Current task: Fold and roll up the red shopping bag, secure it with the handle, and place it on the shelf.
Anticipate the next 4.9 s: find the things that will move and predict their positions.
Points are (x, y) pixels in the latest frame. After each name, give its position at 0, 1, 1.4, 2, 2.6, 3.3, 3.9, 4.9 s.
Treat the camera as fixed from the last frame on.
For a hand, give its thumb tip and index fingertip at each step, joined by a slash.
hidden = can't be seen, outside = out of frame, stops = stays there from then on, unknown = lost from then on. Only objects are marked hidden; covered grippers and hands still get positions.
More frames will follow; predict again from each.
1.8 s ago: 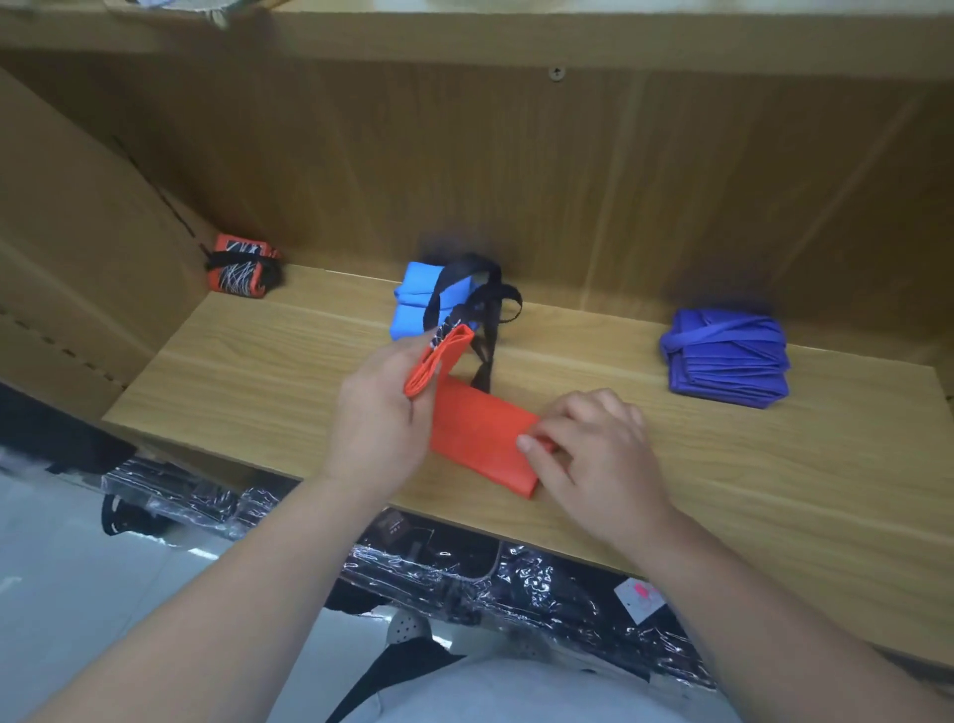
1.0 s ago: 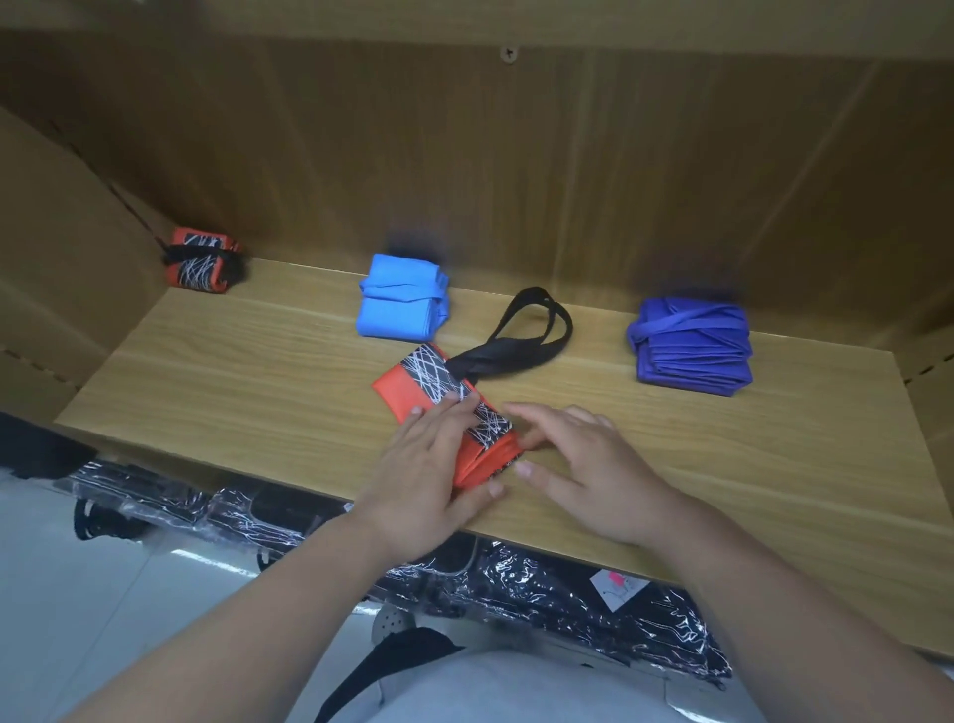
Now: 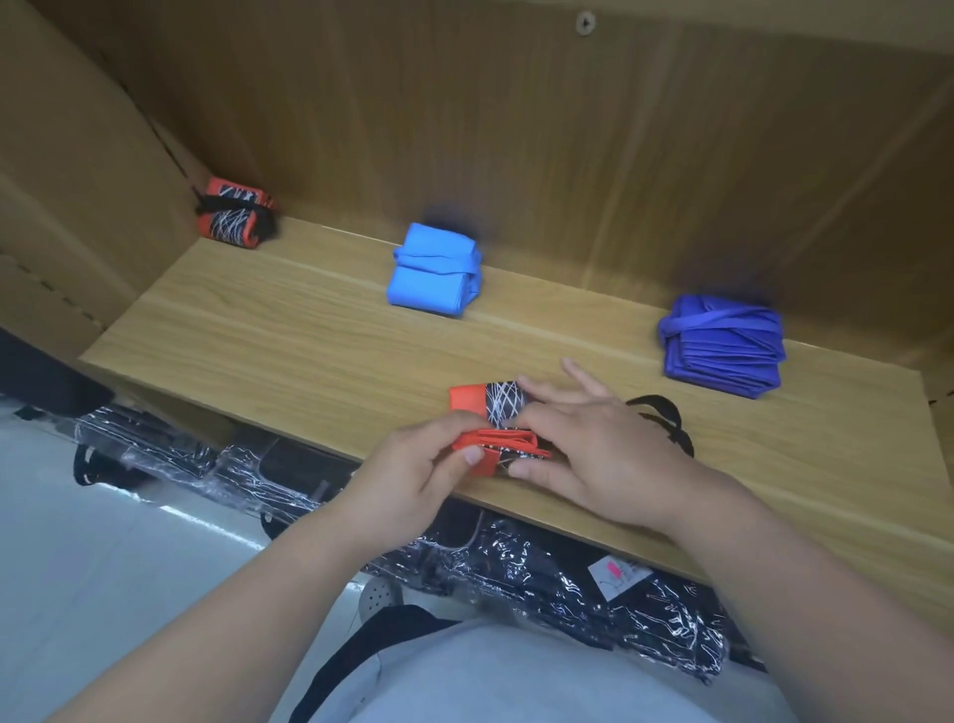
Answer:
red shopping bag with black handles: (495, 426) (498, 434) (498, 433) (466, 381) (472, 365) (514, 408) (491, 360) (552, 429)
left hand: (481, 447)/(497, 431) (487, 403)/(476, 380) (512, 430)/(504, 386) (466, 346)/(456, 323) (467, 325)/(457, 304) (533, 378)/(512, 345) (489, 331)/(477, 319) (589, 446)/(580, 424)
right hand: (508, 463)/(515, 433) (495, 398)/(501, 401) (500, 409)/(492, 387) (560, 456)/(544, 386) (581, 421)/(590, 434) (783, 295)/(598, 313) (617, 364)/(613, 459) (568, 423)/(574, 406)

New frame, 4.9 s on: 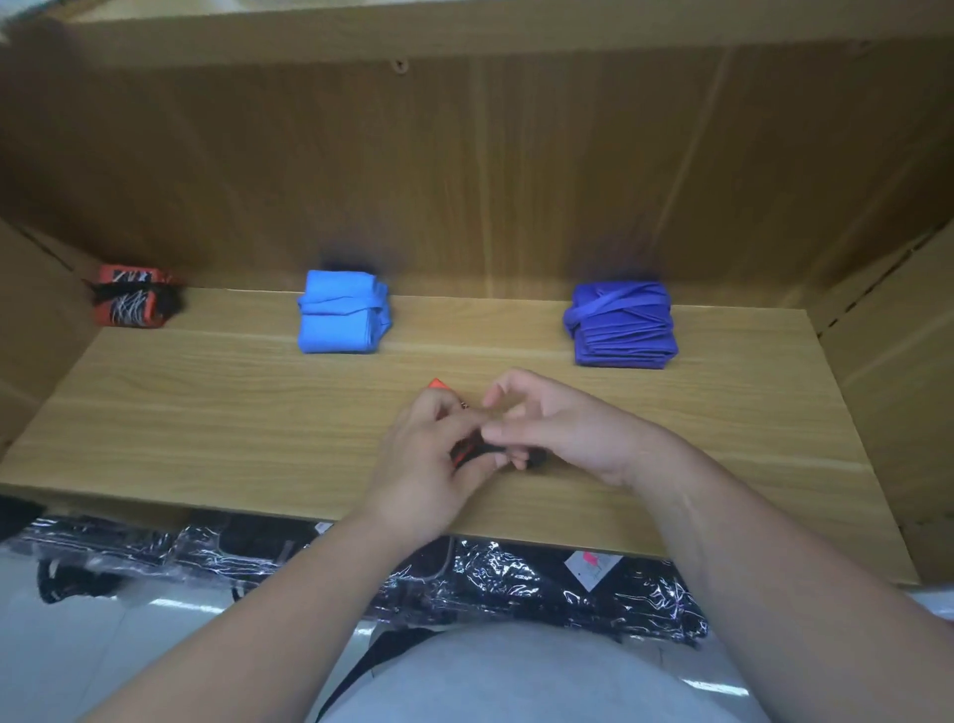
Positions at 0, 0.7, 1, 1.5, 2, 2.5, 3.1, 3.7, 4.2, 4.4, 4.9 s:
red shopping bag with black handles: (468, 444) (457, 434) (455, 433) (423, 418) (443, 421) (453, 441) (443, 443) (434, 447) (431, 429) (423, 439) (359, 430)
left hand: (505, 452)/(498, 432) (461, 422)/(448, 452) (452, 405)/(449, 436) (423, 428)/(438, 438) (417, 413)/(435, 427) (435, 413)/(451, 408) (421, 402)/(428, 419) (420, 388)/(420, 405) (419, 368)/(461, 379) (402, 376)/(429, 368) (354, 396)/(351, 375)
right hand: (478, 436)/(485, 417) (509, 414)/(495, 418) (501, 412)/(485, 412) (462, 389)/(467, 412) (465, 404)/(476, 431) (462, 390)/(491, 427) (455, 375)/(466, 402) (457, 375)/(446, 402) (462, 356)/(463, 386) (448, 371)/(459, 397) (372, 406)/(377, 386)

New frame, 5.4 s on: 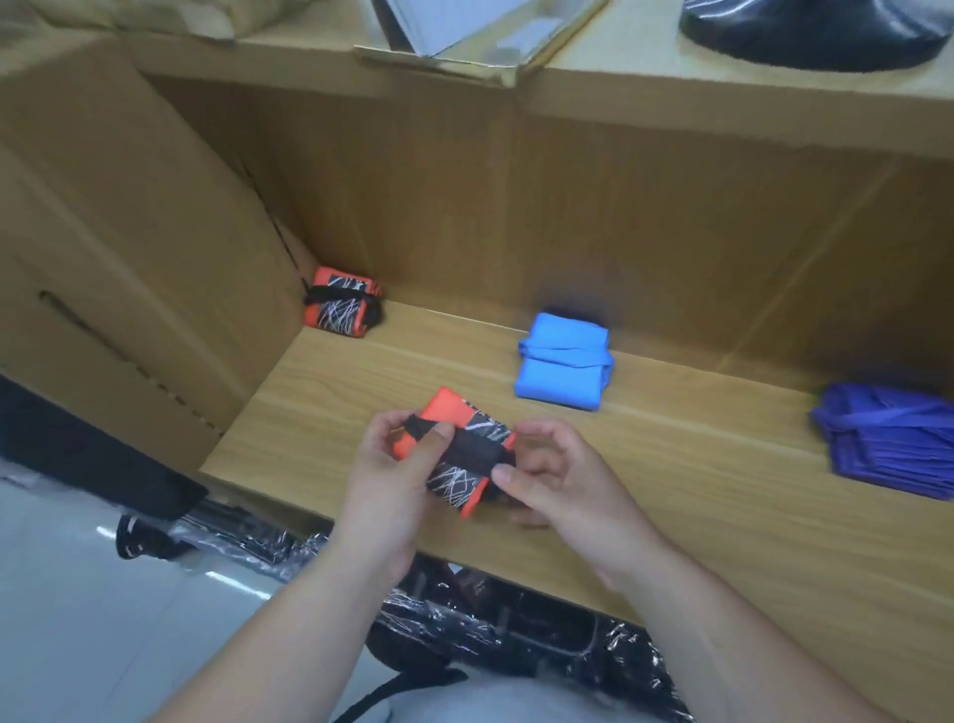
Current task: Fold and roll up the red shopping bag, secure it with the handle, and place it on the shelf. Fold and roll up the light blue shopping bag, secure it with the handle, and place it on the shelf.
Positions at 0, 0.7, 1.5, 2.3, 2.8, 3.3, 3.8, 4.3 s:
red shopping bag with black handles: (459, 450) (416, 347) (407, 318) (398, 312) stops
left hand: (458, 430)/(432, 417) (352, 356)/(340, 314) (345, 348)/(348, 307) (604, 525)/(597, 472) outside outside outside outside
right hand: (491, 469)/(508, 431) (434, 337)/(460, 339) (397, 328)/(435, 302) (731, 612)/(744, 609) outside outside outside outside

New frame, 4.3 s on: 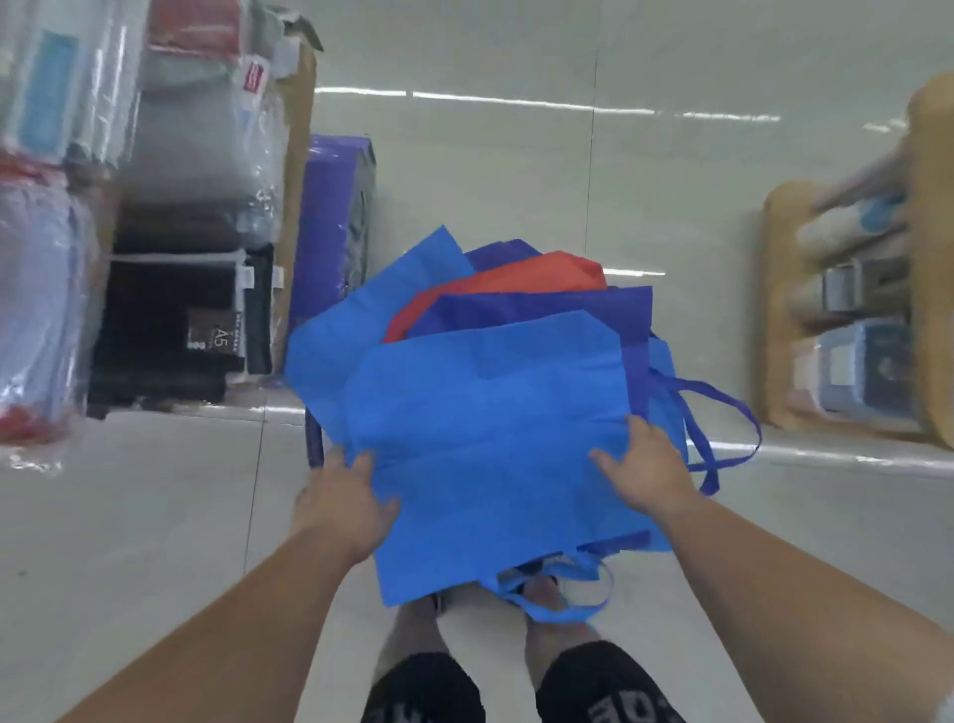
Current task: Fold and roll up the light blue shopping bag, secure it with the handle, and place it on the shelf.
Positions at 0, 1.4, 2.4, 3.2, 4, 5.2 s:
light blue shopping bag: (492, 447) outside hidden hidden hidden hidden

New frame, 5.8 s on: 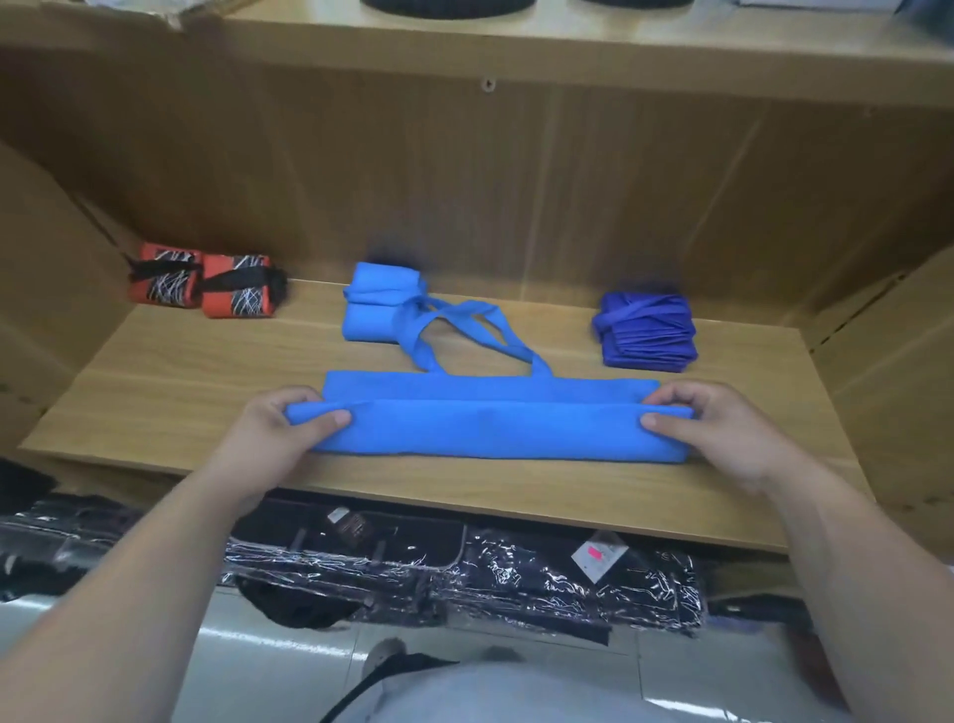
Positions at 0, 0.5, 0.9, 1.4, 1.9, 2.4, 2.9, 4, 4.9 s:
light blue shopping bag: (492, 419) (496, 417) (481, 418) (437, 421) (379, 417) (394, 391) (503, 399) (510, 395) (522, 429)
left hand: (346, 414)/(330, 427) (353, 398)/(336, 388) (354, 397)/(342, 382) (337, 381)/(318, 369) (255, 359)/(238, 359) (282, 289)/(294, 284) (495, 404)/(514, 368) (534, 488)/(556, 448) (510, 467)/(507, 436)
right hand: (641, 422)/(643, 415) (626, 392)/(634, 384) (604, 391)/(611, 377) (459, 470)/(449, 415) (377, 496)/(383, 428) (459, 441)/(467, 430) (581, 421)/(553, 377) (549, 412)/(517, 406) (548, 395)/(516, 423)

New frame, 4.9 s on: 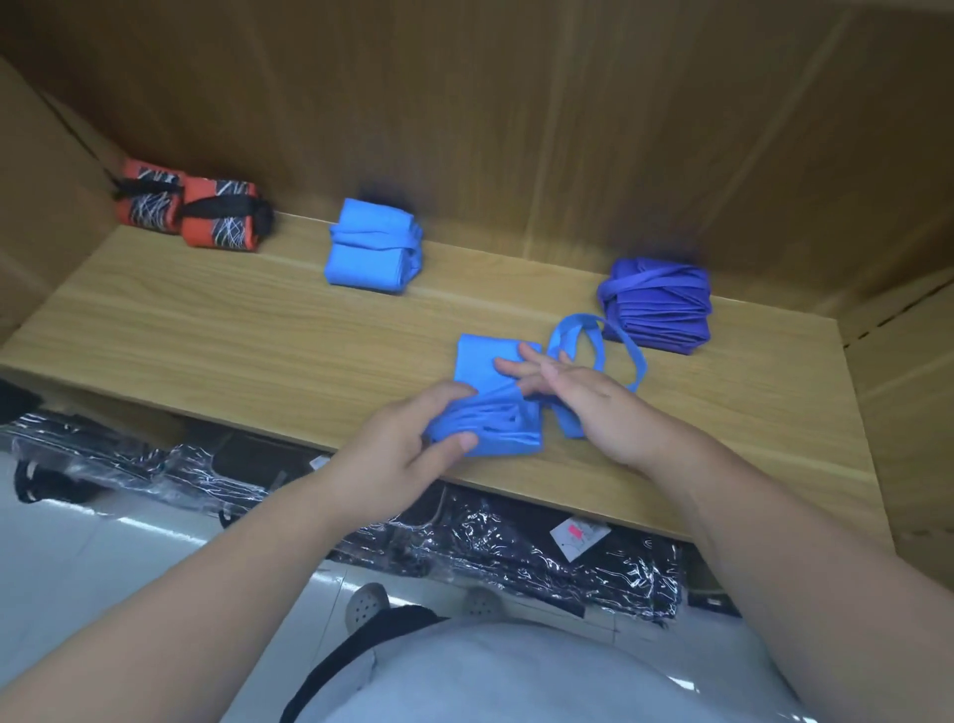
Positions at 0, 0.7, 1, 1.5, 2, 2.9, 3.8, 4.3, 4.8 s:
light blue shopping bag: (496, 398) (501, 402) (505, 395) (511, 391) (504, 400) (439, 392) (448, 338) (470, 318) (467, 405)
left hand: (475, 437)/(479, 403) (499, 344)/(497, 365) (494, 367)/(491, 336) (491, 364)/(510, 334) (504, 397)/(506, 344) (440, 337)/(431, 340) (449, 283)/(423, 281) (452, 250)/(458, 256) (474, 366)/(457, 353)
right hand: (529, 364)/(494, 391) (523, 375)/(534, 372) (526, 366)/(538, 369) (517, 388)/(534, 342) (518, 384)/(536, 358) (528, 439)/(526, 411) (587, 396)/(578, 303) (673, 305)/(571, 320) (628, 283)/(536, 389)

